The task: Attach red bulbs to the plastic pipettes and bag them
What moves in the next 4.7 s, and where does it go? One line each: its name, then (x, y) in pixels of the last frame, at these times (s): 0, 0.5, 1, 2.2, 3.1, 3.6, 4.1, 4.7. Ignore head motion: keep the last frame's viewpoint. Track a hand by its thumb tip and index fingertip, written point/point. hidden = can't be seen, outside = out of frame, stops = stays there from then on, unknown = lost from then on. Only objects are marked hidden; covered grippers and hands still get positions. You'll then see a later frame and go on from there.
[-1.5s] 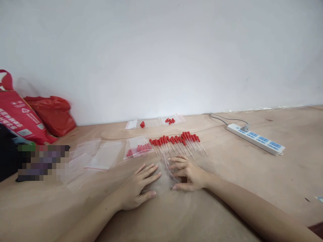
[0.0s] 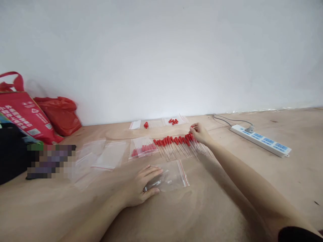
plastic pipette with red bulb: (194, 138) (190, 158) (172, 174) (172, 177) stops
plastic pipette with red bulb: hidden hidden hidden (193, 142) (170, 172) (169, 176) stops
plastic pipette with red bulb: hidden hidden hidden hidden hidden hidden (194, 146) (185, 158)
left hand: (158, 190)/(164, 172) (159, 189)/(163, 171) (161, 188)/(165, 168) (156, 186)/(155, 185) (158, 189)/(161, 176) (156, 187)/(156, 183) stops
right hand: (191, 129)/(191, 128) (195, 146)/(196, 146) (180, 174)/(182, 171) (190, 136)/(191, 130) (179, 171)/(179, 170) (190, 146)/(189, 142) (195, 146)/(193, 140) (186, 155)/(190, 148)

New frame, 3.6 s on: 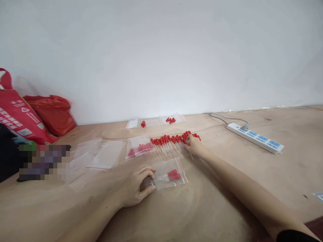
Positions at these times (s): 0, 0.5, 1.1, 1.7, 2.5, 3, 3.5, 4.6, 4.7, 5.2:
plastic pipette with red bulb: hidden (191, 145) (182, 156) (168, 168) (166, 171) (166, 171) (166, 171) hidden hidden hidden
plastic pipette with red bulb: hidden hidden hidden hidden hidden (188, 151) (180, 156) (166, 171) stops
left hand: (153, 185)/(153, 182) (154, 187)/(153, 182) (154, 188)/(154, 180) (154, 188)/(157, 176) (154, 190)/(157, 178) (155, 189)/(158, 178) (155, 189)/(159, 176) (153, 189)/(152, 183) (153, 187)/(152, 183) (155, 189)/(158, 178)
right hand: (187, 145)/(187, 141) (192, 144)/(190, 139) (183, 153)/(187, 147) (174, 168)/(177, 163) (184, 144)/(183, 141) (186, 149)/(192, 138) (182, 151)/(187, 151) (184, 145)/(183, 143) (183, 143)/(182, 142) (182, 141)/(183, 136)

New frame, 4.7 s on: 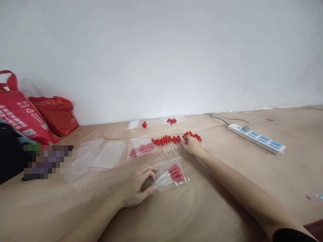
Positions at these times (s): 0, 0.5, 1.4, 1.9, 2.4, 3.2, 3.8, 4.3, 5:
clear zip bag: (169, 175) (169, 174) (168, 174) (167, 173) (165, 174) (167, 174) (162, 176) (146, 157) (147, 145)
plastic pipette with red bulb: hidden (186, 140) (176, 161) (167, 169) (166, 169) (165, 168) hidden hidden hidden
left hand: (154, 187)/(153, 183) (156, 189)/(159, 178) (157, 189)/(161, 173) (157, 188)/(161, 173) (157, 188)/(161, 173) (157, 190)/(162, 173) (160, 184)/(165, 171) (146, 161)/(147, 155) (123, 149)/(119, 142)
right hand: (184, 144)/(183, 142) (183, 141)/(184, 136) (178, 158)/(183, 155) (173, 163)/(174, 164) (182, 179)/(177, 165) (175, 169)/(181, 166) (171, 168)/(174, 171) (181, 165)/(183, 165) (181, 167)/(181, 167)

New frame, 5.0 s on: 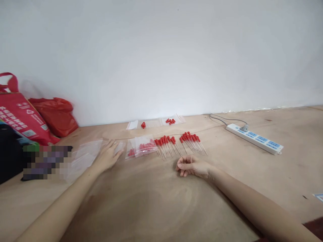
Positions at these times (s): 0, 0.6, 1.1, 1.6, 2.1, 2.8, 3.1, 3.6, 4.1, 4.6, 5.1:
clear zip bag: (108, 152) (109, 151) (163, 182) (166, 179) (160, 182) (161, 174) (161, 175) (161, 175) (161, 176) (164, 175) (165, 179)
plastic pipette with red bulb: hidden hidden hidden hidden (181, 142) (184, 159) (183, 159) (172, 170) (169, 178) (165, 175) (163, 182)
left hand: (122, 150)/(118, 143) (108, 150)/(112, 150) (144, 177)/(160, 178) (167, 196)/(173, 178) (157, 192)/(160, 171) (162, 193)/(168, 178) (163, 192)/(167, 177) (162, 183)/(164, 167) (162, 182)/(164, 167) (156, 184)/(163, 173) (155, 185)/(152, 184)
right hand: (178, 167)/(179, 167) (177, 164)/(180, 166) (184, 154)/(183, 155) (177, 145)/(177, 142) (178, 143)/(181, 132) (182, 158)/(186, 147) (182, 156)/(190, 150) (176, 170)/(181, 166) (174, 184)/(178, 176) (174, 173)/(177, 175) (178, 146)/(178, 142)

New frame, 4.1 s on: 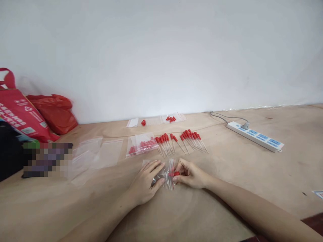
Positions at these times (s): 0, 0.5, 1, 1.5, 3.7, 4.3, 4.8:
plastic pipette with red bulb: (170, 175) (166, 172) (164, 179) (166, 177) (167, 175) stops
plastic pipette with red bulb: hidden (177, 143) (181, 144) (185, 145) (165, 171) stops
plastic pipette with red bulb: hidden hidden hidden hidden (188, 143) (190, 148) (173, 163)
left hand: (163, 179)/(165, 164) (157, 181)/(163, 170) (155, 182)/(153, 181) (157, 184)/(160, 173) (155, 186)/(160, 172) (155, 185)/(160, 168) (155, 185)/(160, 167)
right hand: (174, 181)/(179, 173) (175, 170)/(177, 172) (179, 143)/(178, 140) (185, 143)/(185, 132) (190, 140)/(191, 132) (190, 146)/(195, 143) (176, 162)/(180, 159)

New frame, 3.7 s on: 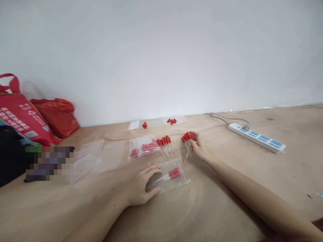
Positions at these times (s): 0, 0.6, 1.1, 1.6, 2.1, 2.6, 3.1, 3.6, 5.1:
plastic pipette with red bulb: (190, 145) (192, 150) (176, 165) (168, 171) (168, 171) (168, 171) hidden hidden hidden
plastic pipette with red bulb: hidden hidden hidden hidden (185, 146) (188, 153) (178, 161) (168, 170) (168, 171)
right hand: (192, 142)/(192, 134) (192, 148)/(197, 145) (179, 164)/(183, 161) (186, 149)/(185, 149) (184, 146)/(183, 134) (187, 150)/(192, 146) (182, 158)/(183, 156) (177, 165)/(176, 165) (194, 141)/(197, 145)

